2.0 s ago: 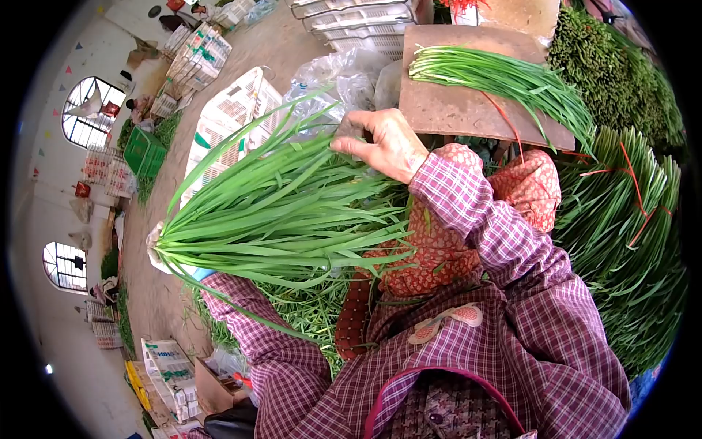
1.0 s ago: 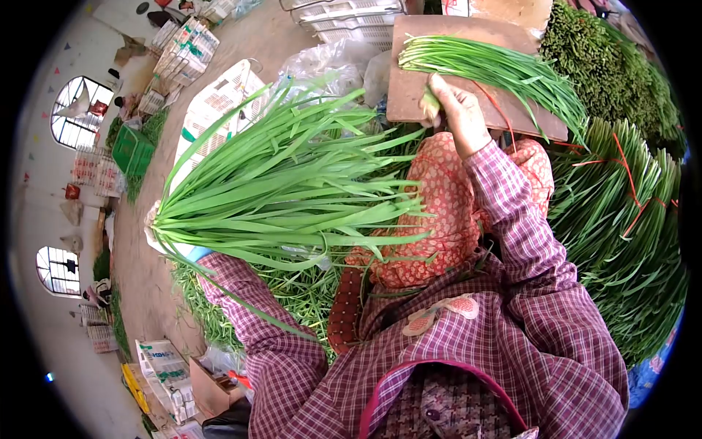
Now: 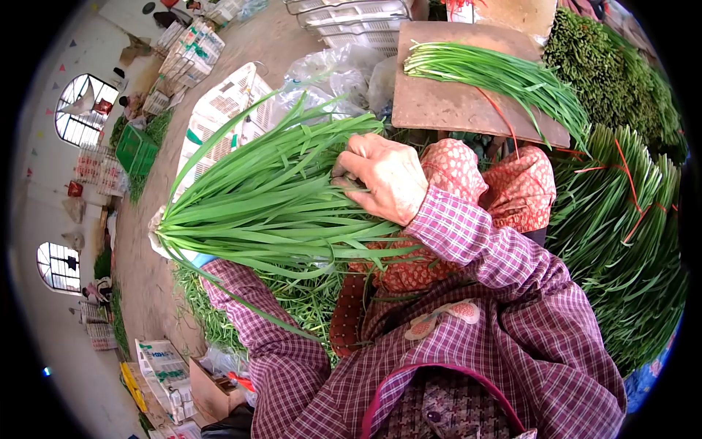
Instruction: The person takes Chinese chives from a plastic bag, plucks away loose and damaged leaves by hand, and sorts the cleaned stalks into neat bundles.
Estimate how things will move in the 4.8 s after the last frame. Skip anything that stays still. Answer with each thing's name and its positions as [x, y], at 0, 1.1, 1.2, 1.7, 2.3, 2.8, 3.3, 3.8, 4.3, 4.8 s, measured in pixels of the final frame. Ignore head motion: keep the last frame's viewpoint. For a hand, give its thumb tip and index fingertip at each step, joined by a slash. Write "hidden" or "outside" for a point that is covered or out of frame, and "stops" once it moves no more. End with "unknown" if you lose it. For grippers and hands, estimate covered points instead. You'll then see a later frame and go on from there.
large bunch of Chinese chives: [269, 200] [270, 208] [270, 206] [277, 186] [410, 172] [409, 187] [408, 188] [405, 188] [395, 181] [403, 190]
left hand: [150, 235]/[160, 214] [133, 244]/[137, 243] [132, 244]/[134, 243] [405, 195]/[411, 170] [512, 279]/[514, 276] [520, 272]/[530, 262] [518, 272]/[525, 262] [509, 283]/[515, 272] [505, 276]/[511, 268] [498, 272]/[502, 266]
right hand: [343, 185]/[349, 173] [324, 122]/[321, 122] [332, 116]/[333, 118] [423, 135]/[428, 130] [434, 224]/[411, 197] [454, 205]/[435, 186] [435, 197]/[437, 187] [437, 207]/[443, 201] [393, 212]/[386, 202] [395, 154]/[387, 139]

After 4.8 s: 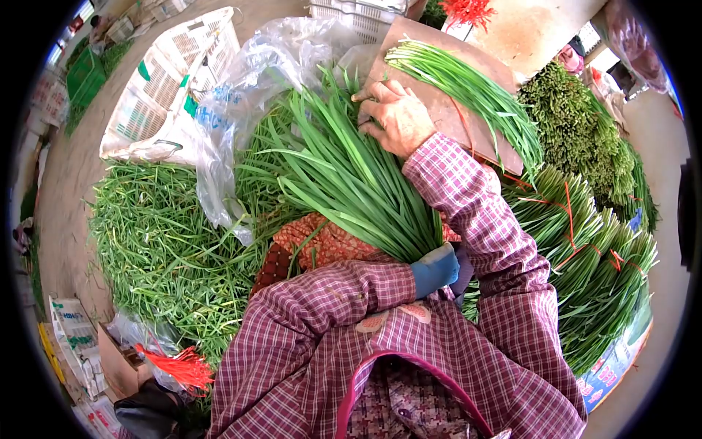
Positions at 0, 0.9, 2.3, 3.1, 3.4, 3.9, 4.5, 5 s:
large bunch of Chinese chives: [349, 173] [359, 157] [356, 169] [216, 155] [191, 149] [196, 117] [527, 27] [469, 75]
left hand: [431, 273]/[435, 269] [433, 275]/[430, 273] [439, 276]/[437, 269] [61, 160]/[59, 150] [43, 179]/[45, 174] [79, 82]/[79, 58] outside [443, 19]/outside
right hand: [363, 132]/[360, 115] [356, 224]/[362, 210] [408, 123]/[419, 121] [315, 149]/[313, 114] [381, 111]/[382, 96] [193, 209]/[205, 29] [513, 39]/outside [446, 91]/[460, 49]

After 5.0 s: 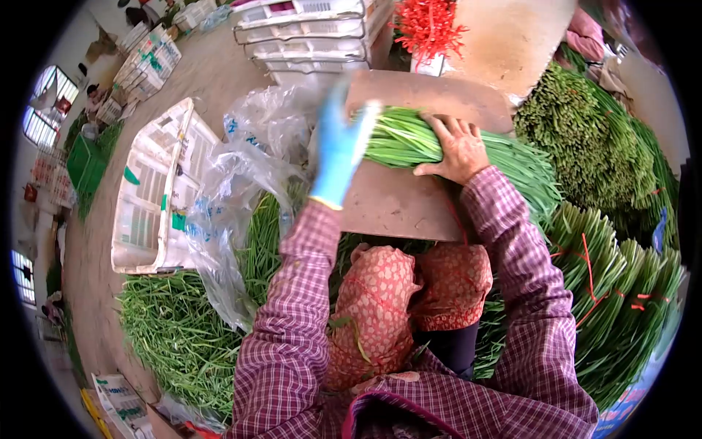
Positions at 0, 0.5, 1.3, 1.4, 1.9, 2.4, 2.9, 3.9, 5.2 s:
large bunch of Chinese chives: [439, 145] [455, 151] stops
slim bunch of Chinese chives: hidden hidden hidden hidden [265, 243] [263, 239] [245, 232] [241, 237] [170, 302]
clear plastic bag with blue print: [241, 181] [241, 181] [241, 181] [241, 181] [206, 186] [198, 186] [214, 211] stops
left hand: [375, 101]/[344, 73] [383, 151]/[367, 123] [261, 217]/[260, 213] [268, 211]/[264, 207] [289, 197]/[268, 187] [264, 221]/[258, 222] [243, 222]/[233, 215] [239, 222]/[232, 217] [126, 315]/[109, 244]
right hand: [414, 175]/[420, 113] [419, 160]/[430, 106] [243, 213]/[260, 211] [247, 199]/[264, 201] [260, 150]/[255, 142] [266, 177]/[266, 172] [242, 217]/[244, 191] [245, 215]/[236, 209] [149, 304]/[147, 276]

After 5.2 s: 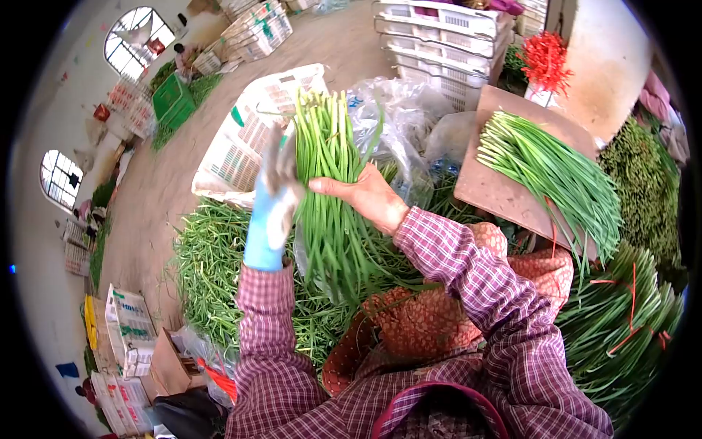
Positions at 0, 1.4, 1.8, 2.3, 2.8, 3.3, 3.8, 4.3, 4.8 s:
slim bunch of Chinese chives: [331, 198] [330, 268] [311, 279] [336, 285] [344, 283] [294, 291] [333, 258] [352, 256] [317, 264]
left hand: [303, 180]/[279, 127] [325, 279]/[337, 265] [314, 297]/[321, 274] [345, 305]/[348, 281] [352, 304]/[357, 284] [299, 300]/[305, 274] [345, 271]/[347, 234] [370, 260]/[363, 239] [331, 266]/[331, 254]
right hand: [311, 190]/[310, 169] [380, 219]/[376, 227] [451, 161]/[442, 169] [383, 236]/[376, 238] [393, 223]/[394, 227] [531, 124]/[514, 119] [379, 238]/[362, 227] [377, 250]/[370, 232] [410, 221]/[403, 213]

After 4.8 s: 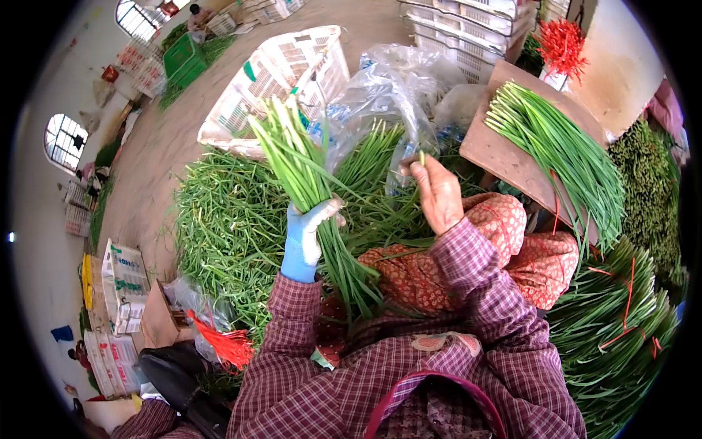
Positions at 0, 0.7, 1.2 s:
slim bunch of Chinese chives: [315, 200] [304, 221] [279, 235]
left hand: [329, 203]/[330, 192] [318, 233]/[319, 217] [295, 240]/[287, 225]
right hand: [414, 164]/[407, 157] [352, 155]/[357, 146] [366, 161]/[368, 147]

